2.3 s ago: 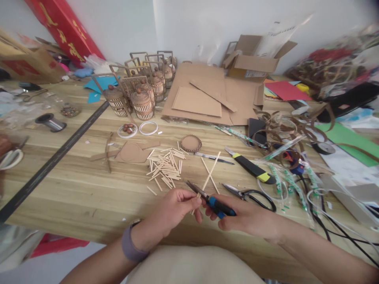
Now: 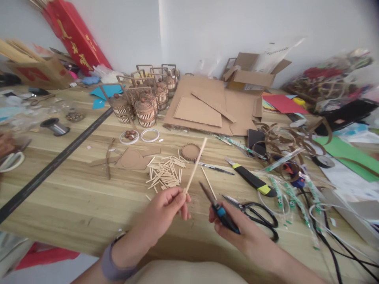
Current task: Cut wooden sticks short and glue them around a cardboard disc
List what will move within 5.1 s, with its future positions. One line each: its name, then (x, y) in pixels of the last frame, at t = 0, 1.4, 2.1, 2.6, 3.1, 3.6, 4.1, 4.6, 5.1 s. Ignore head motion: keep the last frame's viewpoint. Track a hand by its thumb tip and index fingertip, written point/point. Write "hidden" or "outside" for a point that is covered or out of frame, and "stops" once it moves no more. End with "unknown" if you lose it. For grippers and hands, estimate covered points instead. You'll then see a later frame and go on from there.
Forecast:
blue and black pliers: (220, 211) (204, 197) (204, 193) (203, 196) (219, 215) (214, 213) stops
long wooden stick: (194, 170) (211, 191) (189, 180) (189, 180) (198, 190) (204, 195) stops
bunch of short wooden stick pieces: (184, 196) (189, 202) (186, 195) (187, 195) (191, 206) (194, 212) (195, 211) (194, 208) (195, 207)
left hand: (189, 192)/(189, 206) (203, 192)/(198, 204) (197, 187)/(195, 195) (197, 187)/(196, 195) (200, 199)/(198, 212) (205, 207)/(202, 221) (202, 207)/(198, 224) (202, 202)/(198, 218) (204, 204)/(196, 220)
right hand: (214, 221)/(211, 218) (206, 204)/(198, 195) (195, 201)/(197, 183) (194, 208)/(195, 188) (224, 237)/(212, 226) (221, 237)/(205, 225) (218, 233)/(209, 226) (217, 237)/(204, 223) (216, 235)/(205, 225)

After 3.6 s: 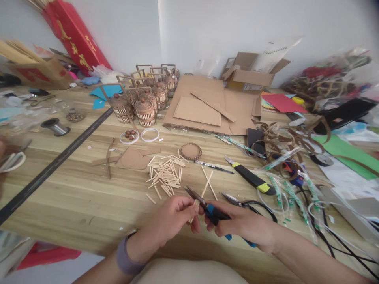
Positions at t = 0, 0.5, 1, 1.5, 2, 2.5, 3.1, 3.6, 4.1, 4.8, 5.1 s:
blue and black pliers: (213, 211) (211, 211) (211, 211) (211, 211) (232, 205) (204, 187) (210, 194) (206, 197) (201, 194) (228, 212) (267, 186)
long wooden stick: (203, 193) (205, 193) (204, 193) (206, 193) (198, 181) (196, 191) (195, 201) (196, 199) (192, 182) (190, 189) (190, 191)
bunch of short wooden stick pieces: (194, 210) (195, 209) (194, 206) (195, 205) (184, 194) (186, 193) (188, 191) (192, 204) (190, 200) (187, 195) (186, 197)
left hand: (204, 205)/(202, 219) (202, 205)/(198, 222) (201, 201)/(197, 216) (203, 202)/(196, 218) (185, 191)/(184, 203) (180, 195)/(186, 198) (194, 185)/(192, 199) (206, 202)/(197, 212) (200, 187)/(196, 193) (195, 189)/(194, 197) (194, 191)/(196, 199)
right hand: (220, 235)/(204, 223) (217, 231)/(208, 224) (217, 234)/(204, 221) (215, 233)/(205, 223) (218, 199)/(213, 198) (201, 187)/(203, 188) (202, 194)/(199, 193) (199, 199)/(190, 189) (193, 198)/(195, 176) (220, 212)/(217, 213) (247, 186)/(248, 183)

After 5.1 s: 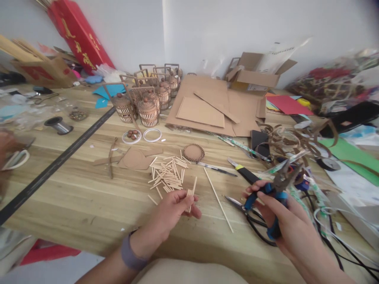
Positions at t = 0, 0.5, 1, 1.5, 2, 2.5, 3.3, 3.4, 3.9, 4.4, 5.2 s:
blue and black pliers: (274, 192) (222, 224) (220, 223) (219, 222) (220, 222) (220, 223) (223, 233) (224, 227) (216, 223) (216, 221) (204, 197)
long wooden stick: (193, 193) (202, 207) (205, 208) (207, 210) (208, 210) (209, 211) (191, 194) (191, 193) (204, 205) (207, 207) (195, 199)
bunch of short wooden stick pieces: (189, 200) (196, 212) (197, 215) (199, 215) (200, 214) (202, 215) (185, 198) (185, 198) (196, 210) (199, 210) (192, 204)
left hand: (197, 194)/(198, 202) (207, 207)/(206, 221) (209, 210)/(205, 229) (213, 212)/(207, 230) (212, 210)/(202, 234) (213, 213)/(204, 231) (193, 196)/(193, 207) (194, 196)/(194, 207) (208, 208)/(202, 221) (210, 208)/(205, 223) (187, 201)/(193, 202)
right hand: (253, 191)/(253, 187) (217, 240)/(209, 235) unknown

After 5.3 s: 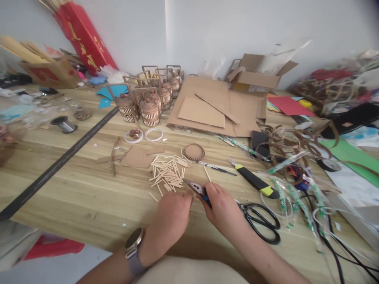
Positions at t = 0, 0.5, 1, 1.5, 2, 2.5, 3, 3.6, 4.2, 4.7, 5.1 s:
blue and black pliers: (203, 193) (221, 189) (206, 195) (213, 186) (216, 178) (206, 201) (214, 193) (213, 200) (206, 211) (211, 192) (221, 202)
long wooden stick: (208, 175) (208, 175) (208, 175) (218, 206) (206, 185) (190, 179) (203, 178) (209, 183) (193, 164) (191, 168) (193, 171)
bunch of short wooden stick pieces: (191, 199) (187, 196) (193, 206) (177, 183) hidden hidden hidden hidden hidden hidden hidden
left hand: (185, 198)/(190, 200) (193, 196)/(190, 210) (204, 202)/(200, 213) (174, 183)/(176, 189) (203, 199)/(209, 208) (200, 190)/(199, 197) (205, 198)/(207, 212) (204, 206)/(205, 219) (202, 189)/(203, 197) (201, 184)/(199, 190) (197, 187)/(197, 200)
right hand: (203, 195)/(203, 197) (206, 193)/(211, 200) (199, 205)/(201, 199) (215, 191)/(213, 188) (206, 180)/(207, 182) (195, 208)/(198, 187) (201, 195)/(203, 199) (199, 198)/(205, 207) (198, 220)/(195, 213) (196, 201)/(204, 186) (211, 215)/(210, 208)

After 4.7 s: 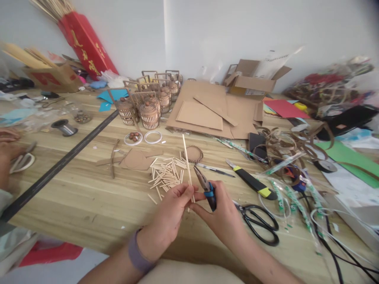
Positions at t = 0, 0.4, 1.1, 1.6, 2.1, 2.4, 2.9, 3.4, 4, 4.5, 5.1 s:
blue and black pliers: (209, 193) (219, 203) (214, 209) (214, 210) (214, 211) (212, 211) (212, 210) (212, 211) (206, 191) (205, 187) (201, 194)
long wooden stick: (189, 169) (191, 172) (205, 186) (208, 187) (210, 187) (209, 187) (210, 186) (210, 187) (222, 180) (216, 181) (207, 189)
left hand: (199, 184)/(198, 191) (195, 188)/(195, 201) (206, 203)/(206, 221) (205, 203)/(207, 219) (206, 206)/(202, 226) (203, 205)/(205, 216) (203, 200)/(197, 218) (203, 200)/(198, 215) (191, 197)/(194, 204) (193, 195)/(192, 207) (201, 192)/(198, 205)
right hand: (194, 202)/(202, 188) (209, 216)/(208, 210) (212, 227)/(206, 224) (216, 229)/(208, 224) (217, 228)/(211, 225) (215, 230)/(207, 224) (218, 234)/(206, 224) (212, 229)/(207, 223) (209, 194)/(203, 189) (203, 191)/(203, 190) (203, 200)/(195, 189)

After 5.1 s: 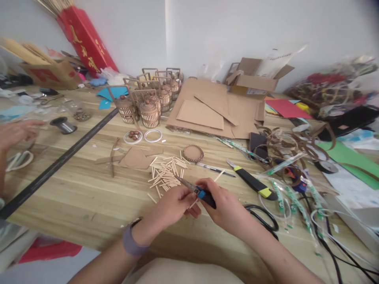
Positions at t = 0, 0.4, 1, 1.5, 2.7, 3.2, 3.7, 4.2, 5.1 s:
blue and black pliers: (201, 193) (205, 194) (200, 200) (223, 215) (214, 212) (212, 213) (213, 212) (225, 202) (213, 196)
long wooden stick: (207, 189) (203, 188) (192, 178) (200, 188) (206, 195) (205, 193) (206, 194) (192, 178) (201, 209)
left hand: (201, 192)/(198, 205) (205, 198)/(198, 208) (200, 193)/(199, 196) (202, 201)/(200, 211) (207, 207)/(207, 221) (205, 204)/(199, 218) (204, 203)/(197, 220) (185, 190)/(181, 205) (194, 202)/(189, 215)
right hand: (203, 200)/(195, 188) (200, 198)/(196, 190) (192, 214)/(194, 189) (219, 230)/(215, 226) (216, 230)/(212, 225) (212, 231)/(204, 222) (214, 230)/(209, 224) (214, 204)/(212, 204) (202, 199)/(206, 202)

